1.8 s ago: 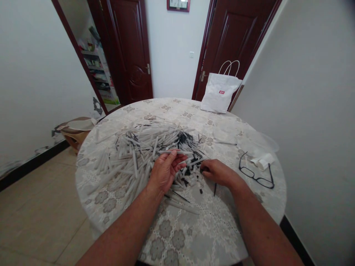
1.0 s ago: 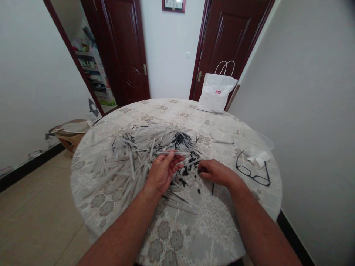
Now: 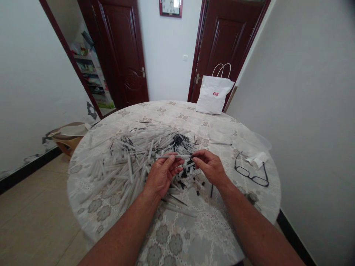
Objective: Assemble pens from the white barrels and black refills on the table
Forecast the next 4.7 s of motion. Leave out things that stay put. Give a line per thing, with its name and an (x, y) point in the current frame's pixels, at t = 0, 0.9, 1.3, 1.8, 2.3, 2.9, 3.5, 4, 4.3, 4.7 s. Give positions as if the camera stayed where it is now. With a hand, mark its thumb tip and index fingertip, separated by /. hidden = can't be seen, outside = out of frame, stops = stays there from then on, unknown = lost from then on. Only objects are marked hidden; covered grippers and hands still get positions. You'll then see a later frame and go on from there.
white pen barrel: (175, 156) (177, 158) (178, 159) (176, 159) (176, 160) (178, 160) (202, 154) (203, 153) (195, 149) (186, 154)
left hand: (176, 157)/(176, 155) (178, 158)/(179, 157) (178, 158)/(180, 158) (177, 157)/(179, 158) (179, 159)/(180, 158) (179, 158)/(180, 158) (190, 180)/(193, 174) (188, 177)/(189, 177) (169, 153)/(168, 150) (162, 151)/(160, 151)
right hand: (194, 160)/(193, 157) (197, 157)/(193, 160) (198, 157)/(195, 167) (195, 161)/(193, 161) (194, 161)/(194, 165) (196, 159)/(196, 170) (210, 148)/(207, 155) (211, 149)/(208, 152) (207, 152)/(206, 151) (203, 156)/(203, 155)

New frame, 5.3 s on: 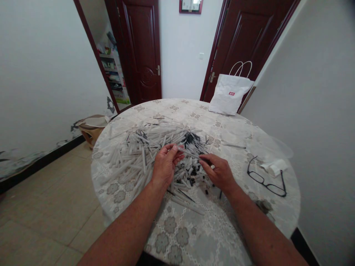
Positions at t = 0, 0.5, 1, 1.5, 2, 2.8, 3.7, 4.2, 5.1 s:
white pen barrel: (199, 158) (191, 154) (232, 151) (231, 146) (232, 146) (235, 148) stops
black pen refill: (221, 194) (221, 194) (221, 194) (221, 194) (221, 194) (221, 194) (221, 194) (233, 185) (210, 155)
left hand: (178, 147)/(176, 147) (181, 148)/(179, 147) (193, 158)/(193, 157) (190, 158)/(191, 158) (189, 159)/(192, 159) (190, 158)/(190, 154) (186, 151)/(186, 153) (186, 151)/(185, 153) (183, 150)/(175, 148)
right hand: (201, 163)/(199, 159) (198, 160)/(196, 164) (225, 151)/(224, 151) (233, 146)/(232, 147) (230, 144)/(229, 144) (210, 162)/(206, 161) (224, 177)/(220, 175) (227, 174)/(222, 171) (211, 157)/(210, 156)

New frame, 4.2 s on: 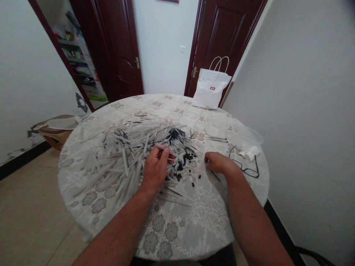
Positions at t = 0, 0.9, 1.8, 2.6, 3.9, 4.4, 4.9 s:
white pen barrel: (166, 151) (160, 148) (162, 146) (157, 150) (160, 147) (162, 148) (176, 157)
black pen refill: (215, 175) (191, 150) (183, 155) (183, 153) (181, 154) (181, 152) hidden
left hand: (169, 149)/(169, 151) (166, 148)/(157, 146) (169, 149)/(164, 143) (153, 144)/(159, 144) (158, 144)/(162, 146) (161, 144)/(164, 148) (182, 158)/(182, 157)
right hand: (211, 166)/(206, 164) (195, 152)/(193, 151) (187, 155)/(186, 156) (189, 156)/(187, 156) (188, 158)/(185, 157) (190, 155)/(185, 153) (192, 146)/(179, 147)

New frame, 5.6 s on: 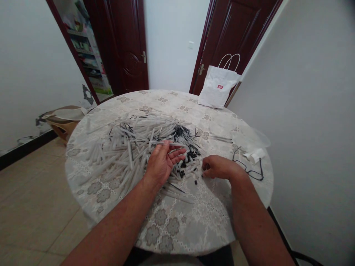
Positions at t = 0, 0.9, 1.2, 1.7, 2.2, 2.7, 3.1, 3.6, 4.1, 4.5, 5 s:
white pen barrel: (170, 144) (167, 145) (167, 145) (168, 146) (169, 147) (170, 147) (169, 147) (170, 148) (169, 148) (172, 147) (176, 148)
small black pen end plug: (202, 175) (185, 145) (185, 146) (186, 147) hidden hidden hidden hidden hidden hidden hidden
left hand: (171, 142)/(171, 145) (174, 145)/(168, 144) (175, 145)/(170, 144) (178, 146)/(173, 146) (179, 148)/(174, 148) (179, 148)/(174, 149) (179, 148)/(174, 149) (179, 148)/(174, 149) (178, 148)/(174, 148) (178, 147)/(175, 148) (181, 150)/(180, 149)
right hand: (207, 175)/(205, 175) (187, 149)/(186, 146) (186, 150)/(185, 147) (187, 148)/(185, 150) (188, 148)/(187, 157) (189, 149)/(188, 159) (189, 149)/(189, 160) (189, 148)/(189, 160) (188, 149)/(188, 160) (190, 146)/(190, 158) (182, 154)/(179, 151)

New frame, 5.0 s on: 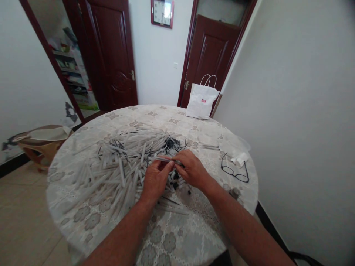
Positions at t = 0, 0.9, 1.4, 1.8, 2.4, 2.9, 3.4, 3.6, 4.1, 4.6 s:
white pen barrel: (168, 160) (207, 152) (208, 147) (206, 157) (193, 167) (192, 167) (189, 169) (184, 170) (179, 171) (181, 174)
translucent pen cap: hidden hidden hidden hidden (193, 179) (177, 164) (171, 165) (174, 167) (171, 168) (172, 170)
left hand: (173, 162)/(172, 161) (174, 163)/(176, 166) (173, 163)/(176, 165) (179, 172)/(182, 170) (192, 189)/(192, 188) (177, 166)/(178, 164) (171, 166)/(173, 162) (172, 167)/(175, 163) (174, 167)/(174, 165) (175, 169)/(177, 170)
right hand: (174, 165)/(171, 162) (204, 157)/(203, 157) (211, 149)/(210, 149) (211, 158)/(209, 158) (197, 171)/(195, 170) (195, 172)/(192, 170) (192, 174)/(189, 172) (190, 176)/(186, 173) (188, 176)/(183, 171) (186, 178)/(184, 177)

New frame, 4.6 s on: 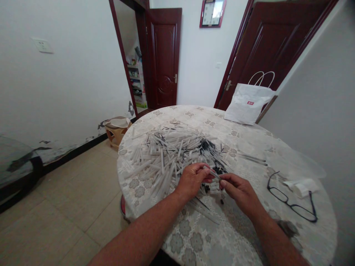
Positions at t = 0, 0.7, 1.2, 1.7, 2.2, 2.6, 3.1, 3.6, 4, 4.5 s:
white pen barrel: (216, 177) (223, 177) (250, 160) (250, 157) (254, 162) stops
left hand: (211, 170)/(212, 171) (214, 173)/(214, 171) (211, 177)/(215, 176) (207, 174)/(211, 172) (205, 172)/(208, 169) stops
right hand: (221, 183)/(218, 181) (226, 180)/(225, 179) (257, 161)/(255, 161) (254, 158)/(252, 157) (240, 180)/(237, 181) (219, 181)/(216, 178) (221, 173)/(219, 171) (219, 190)/(216, 190) (207, 210)/(205, 206) (209, 203)/(208, 201)

